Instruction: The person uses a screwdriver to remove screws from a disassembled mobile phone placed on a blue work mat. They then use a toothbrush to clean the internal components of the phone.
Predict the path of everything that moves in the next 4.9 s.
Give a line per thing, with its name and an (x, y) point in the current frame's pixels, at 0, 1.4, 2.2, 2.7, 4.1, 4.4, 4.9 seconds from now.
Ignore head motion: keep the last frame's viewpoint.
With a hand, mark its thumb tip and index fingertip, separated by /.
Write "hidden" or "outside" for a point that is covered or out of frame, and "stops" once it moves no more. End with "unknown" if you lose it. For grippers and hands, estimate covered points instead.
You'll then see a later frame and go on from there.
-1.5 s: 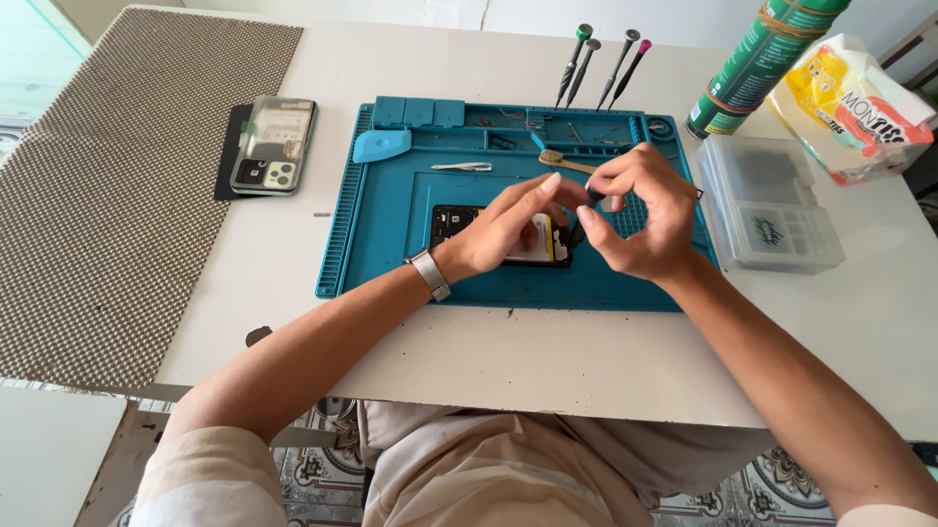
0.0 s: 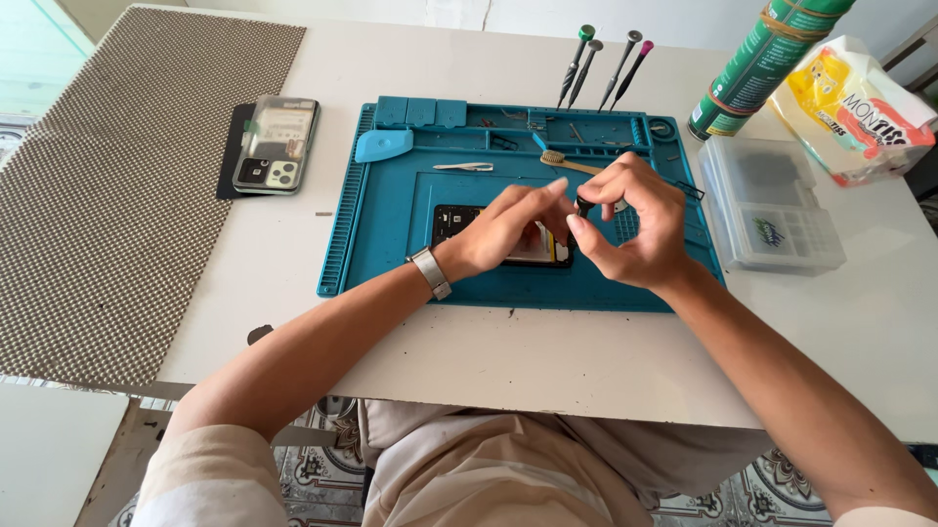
left hand: (554, 185)/(573, 223) (561, 188)/(587, 212) (558, 175)/(553, 239) (556, 178)/(562, 237) (560, 188)/(555, 213) (568, 192)/(552, 232) (561, 192)/(574, 193)
right hand: (575, 216)/(595, 207) (590, 199)/(605, 193) (592, 219)/(611, 241) (603, 191)/(619, 213) (597, 194)/(613, 210) stops

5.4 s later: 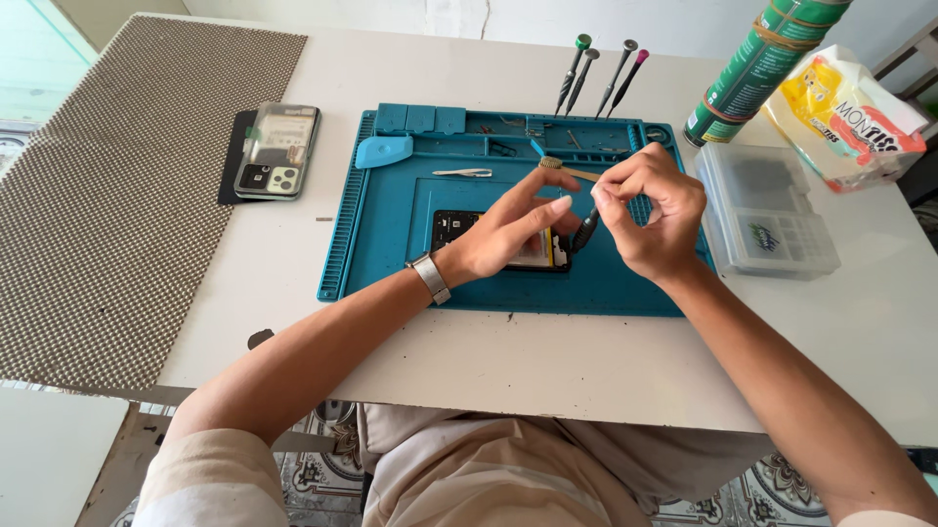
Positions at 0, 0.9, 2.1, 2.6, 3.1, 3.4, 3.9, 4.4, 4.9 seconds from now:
black precision screwdriver: (588, 227) (583, 228) (585, 229) (584, 229) (585, 227) (578, 231) (576, 233) (570, 237) (564, 235)
left hand: (562, 199)/(577, 187) (572, 214)/(581, 192) (575, 223)/(581, 199) (574, 214)/(554, 219) (575, 215)/(561, 245) (578, 215)/(570, 233) (567, 197)/(559, 217) (539, 173)/(526, 227) (532, 170)/(570, 215)
right hand: (599, 187)/(616, 208) (594, 193)/(611, 209) (596, 189)/(610, 204) (595, 191)/(610, 205) (595, 191)/(610, 201) (586, 202)/(607, 213) (582, 208)/(603, 217) (572, 223)/(588, 223) (558, 241)/(573, 231)

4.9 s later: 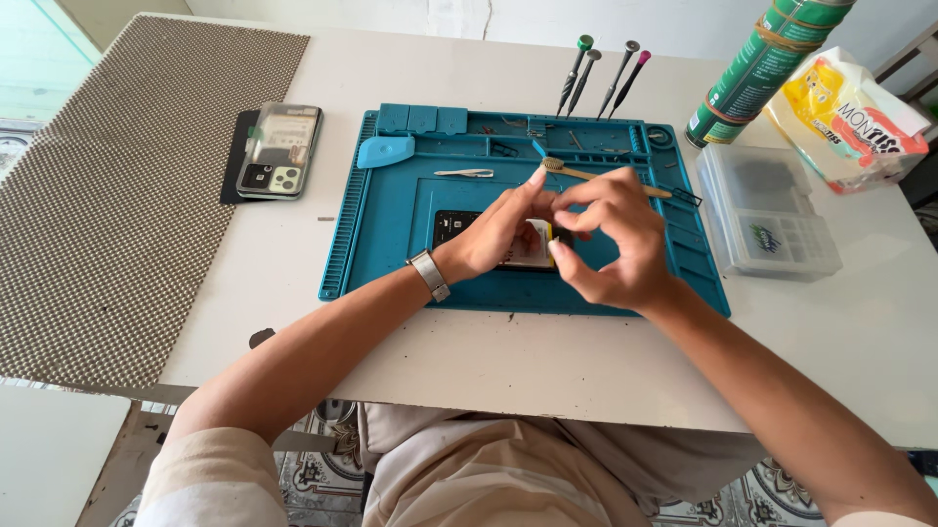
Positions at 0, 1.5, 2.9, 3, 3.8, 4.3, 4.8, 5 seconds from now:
black precision screwdriver: (564, 236) (575, 222) (578, 213) (580, 215) (575, 221) (587, 212) (585, 220) (589, 213)
left hand: (533, 171)/(571, 216) (544, 188)/(557, 222) (545, 189)/(553, 229) (549, 187)/(544, 223) (567, 203)/(534, 233) (570, 214)/(559, 218) stops
right hand: (559, 241)/(574, 232) (579, 215)/(593, 207) (574, 213)/(590, 193) (563, 220)/(586, 191) (573, 200)/(590, 184) (593, 185)/(612, 169) (585, 193)/(602, 178) (596, 185)/(616, 171)

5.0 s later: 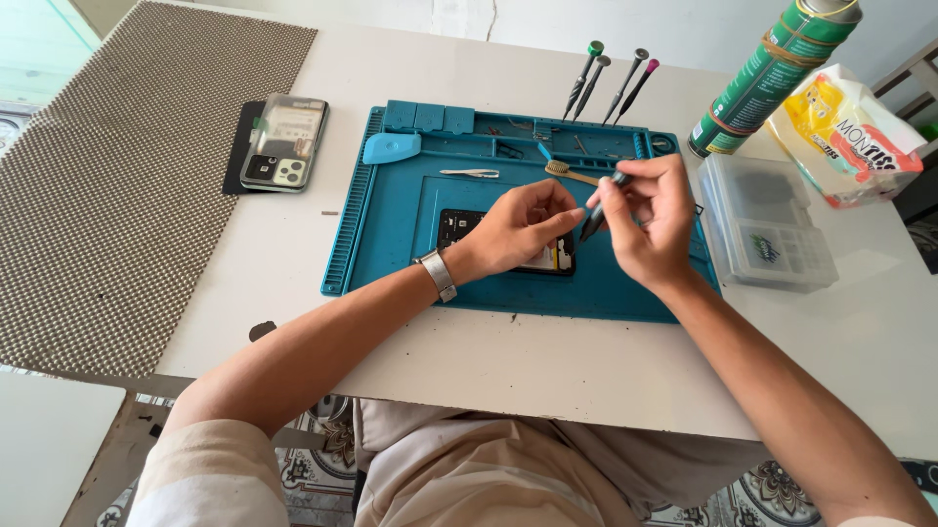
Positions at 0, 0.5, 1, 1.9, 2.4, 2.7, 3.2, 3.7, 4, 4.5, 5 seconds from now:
black precision screwdriver: (598, 214) (615, 188) (606, 201) (579, 228) (583, 234) stops
left hand: (577, 217)/(568, 223) (573, 216)/(576, 210) (550, 196)/(542, 189) (517, 185)/(521, 167) (576, 201)/(589, 198) (587, 220)/(589, 218) (564, 196)/(561, 224) (557, 175)/(544, 237) (562, 183)/(580, 218) (561, 188)/(588, 210) (546, 175)/(574, 219)
right hand: (606, 186)/(626, 172) (627, 173)/(655, 158) (618, 178)/(642, 165) (579, 203)/(594, 192) (596, 211)/(610, 212) (599, 211)/(609, 213) (598, 210)/(613, 213) (601, 205)/(618, 210) (594, 214)/(613, 216) (594, 210)/(613, 214) (590, 217)/(610, 216)

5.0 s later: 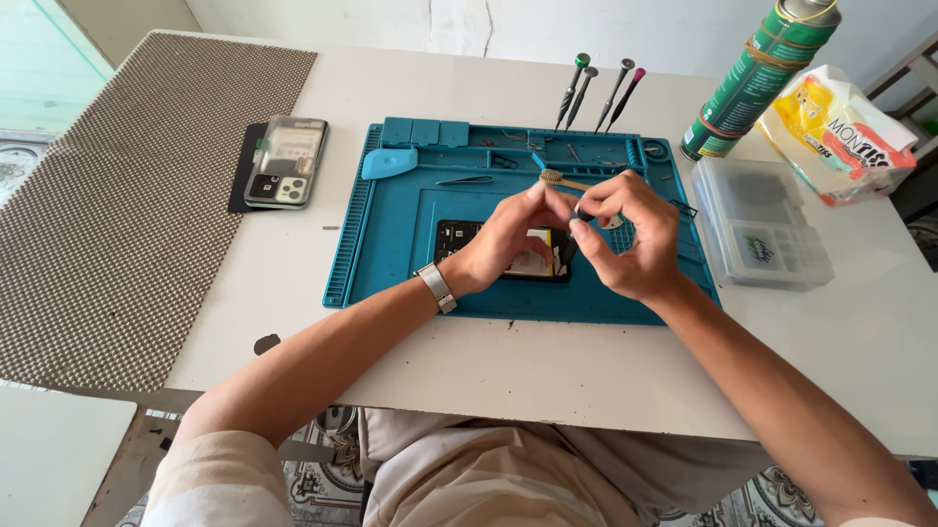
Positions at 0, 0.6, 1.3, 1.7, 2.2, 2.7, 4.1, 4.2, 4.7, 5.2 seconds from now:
black precision screwdriver: (572, 240) (569, 243) (568, 245) (576, 234) (566, 245) (574, 237) (564, 241) (564, 240) (567, 237) (599, 194)
left hand: (533, 183)/(563, 225) (532, 176)/(543, 232) (534, 178)/(544, 239) (541, 186)/(570, 213) (532, 184)/(532, 237) (545, 199)/(586, 204) (549, 199)/(565, 222) (546, 198)/(563, 221) (544, 194)/(564, 215) (552, 240)/(552, 204)
right hand: (577, 223)/(597, 222) (574, 225)/(594, 222) (570, 228)/(591, 227) (581, 208)/(599, 206) (568, 231)/(587, 226) (579, 212)/(596, 206) (562, 222)/(573, 208) (564, 220)/(575, 206) (567, 219)/(581, 202) (608, 190)/(633, 161)

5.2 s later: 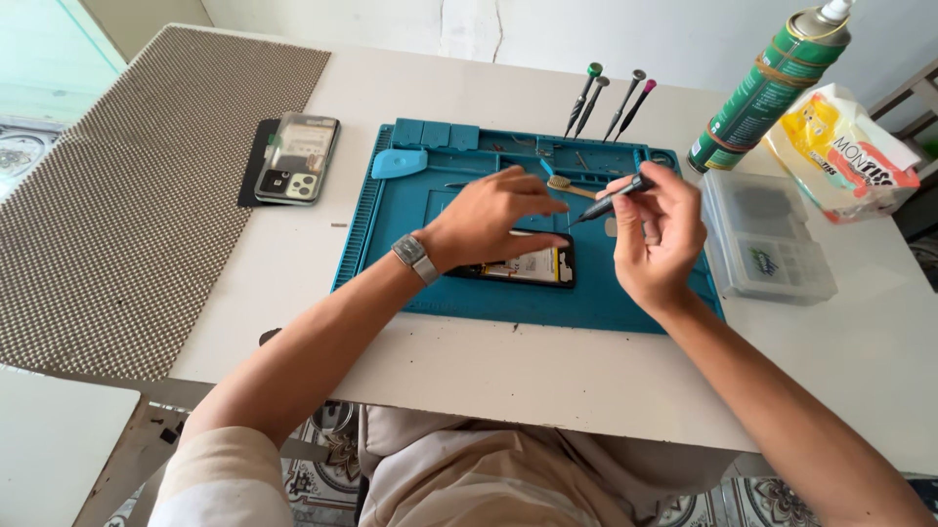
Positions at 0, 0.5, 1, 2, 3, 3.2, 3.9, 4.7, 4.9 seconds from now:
black precision screwdriver: (610, 202) (608, 199) (612, 198) (511, 205) (494, 217) (492, 216) (482, 219) (492, 217) (499, 215)
left hand: (561, 246)/(562, 211) (534, 205)/(529, 203) (488, 242)/(477, 212) (485, 205)/(491, 225) (475, 170)/(503, 205) (494, 182)/(508, 211) (468, 149)/(492, 185) (481, 154)/(491, 179) (492, 170)/(511, 185)
right hand: (619, 198)/(645, 170) (618, 197)/(638, 178) (619, 191)/(636, 174) (515, 194)/(529, 174) (498, 212)/(505, 196) (491, 216)/(504, 187) (487, 230)/(491, 200) (504, 220)/(502, 205) (516, 211)/(515, 199)

